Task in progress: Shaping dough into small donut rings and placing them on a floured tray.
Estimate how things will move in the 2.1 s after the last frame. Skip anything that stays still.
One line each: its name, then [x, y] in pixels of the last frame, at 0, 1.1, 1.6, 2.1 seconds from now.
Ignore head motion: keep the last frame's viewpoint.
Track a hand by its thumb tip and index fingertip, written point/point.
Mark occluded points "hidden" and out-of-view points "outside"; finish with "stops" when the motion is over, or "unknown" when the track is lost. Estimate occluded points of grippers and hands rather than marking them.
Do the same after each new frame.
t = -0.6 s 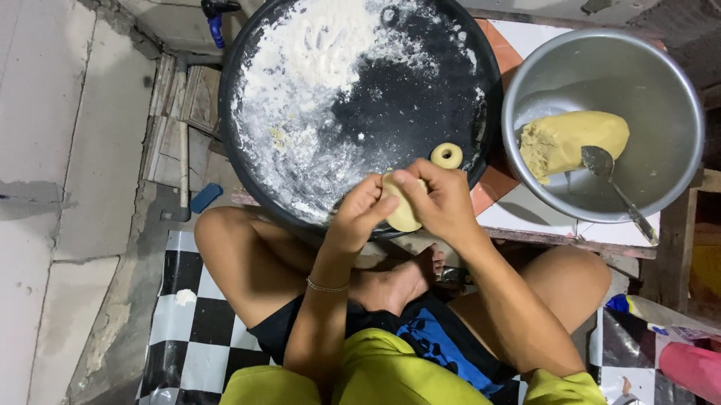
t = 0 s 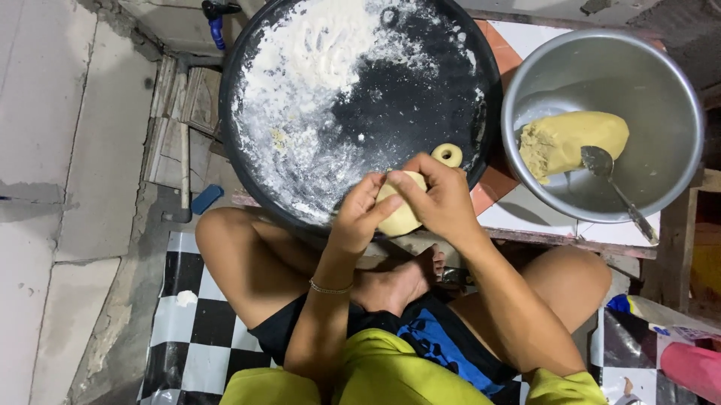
left hand: [397, 199]/[401, 190] [377, 181]/[384, 185] [377, 184]/[382, 199] [374, 177]/[397, 194]
right hand: [393, 178]/[399, 186] [398, 175]/[402, 190] [389, 184]/[398, 203] [397, 174]/[397, 191]

